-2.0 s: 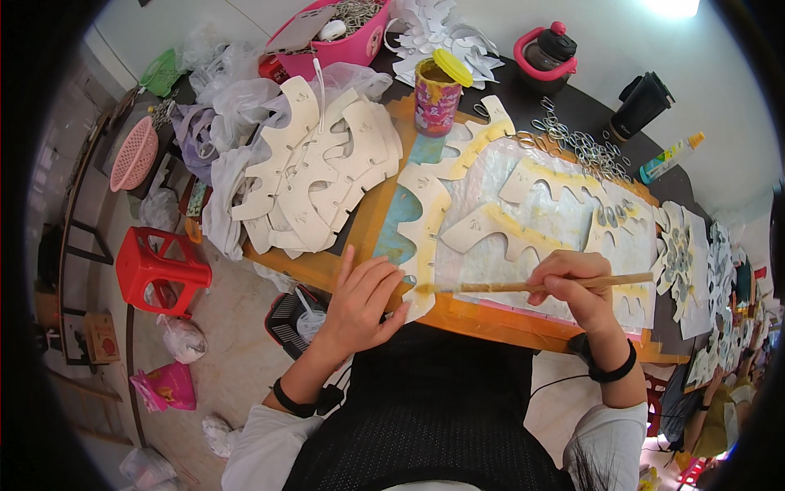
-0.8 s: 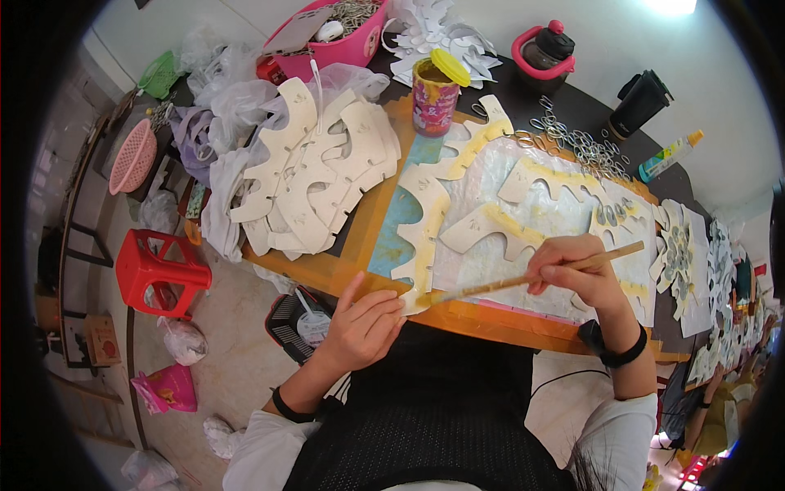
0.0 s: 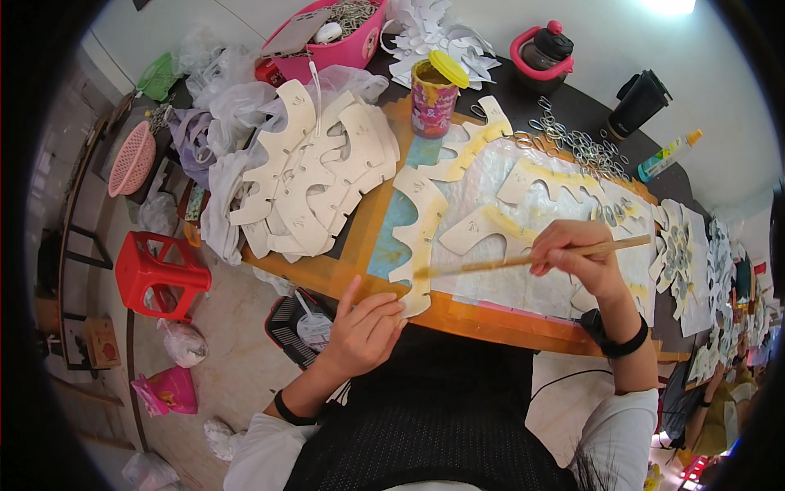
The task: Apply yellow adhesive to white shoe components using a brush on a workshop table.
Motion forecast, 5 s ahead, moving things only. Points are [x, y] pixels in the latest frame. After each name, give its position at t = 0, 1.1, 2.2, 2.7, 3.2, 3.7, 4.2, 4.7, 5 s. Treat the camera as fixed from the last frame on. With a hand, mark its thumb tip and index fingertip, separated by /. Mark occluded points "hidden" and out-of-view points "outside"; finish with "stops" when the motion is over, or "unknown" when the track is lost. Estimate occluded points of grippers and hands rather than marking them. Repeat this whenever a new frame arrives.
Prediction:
long wooden glue brush: [534, 259] [534, 240] [537, 221] [535, 206] [542, 214] [545, 221] [526, 226] [541, 224] [539, 223]
white scalloped shoe component: [421, 239] [415, 248] [416, 254] stops
left hand: [401, 318]/[398, 315] [409, 331]/[404, 326] [398, 226]/[405, 195] stops
right hand: [550, 252]/[540, 254] [553, 233]/[540, 235] [542, 218]/[532, 219] [553, 191]/[540, 181] [558, 198]/[541, 207] [549, 204]/[536, 211] [535, 208]/[520, 216] [547, 201]/[531, 214] [544, 206]/[529, 215]

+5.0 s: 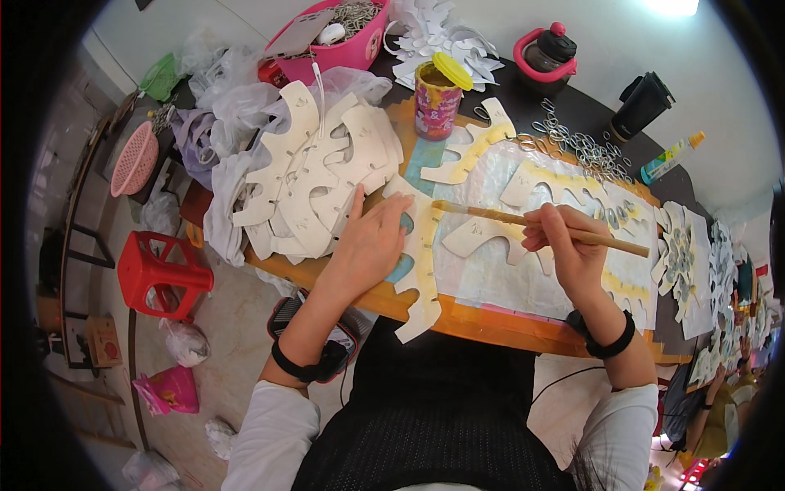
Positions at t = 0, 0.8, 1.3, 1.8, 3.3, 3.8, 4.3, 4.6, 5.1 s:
long wooden glue brush: [541, 225] [530, 241] [546, 235] [548, 230] [535, 281] [532, 283] [513, 293] [519, 301] [526, 331]
white scalloped shoe component: [421, 257] [421, 257] [421, 257] [420, 257] [412, 252] [412, 246] stops
right hand: [546, 207]/[531, 217] [541, 227]/[524, 246] [557, 213]/[537, 228] [555, 210]/[537, 221] [543, 252]/[527, 273] [543, 259]/[524, 274] [523, 292]/[515, 288] [541, 302]/[528, 301] [548, 319]/[531, 318]

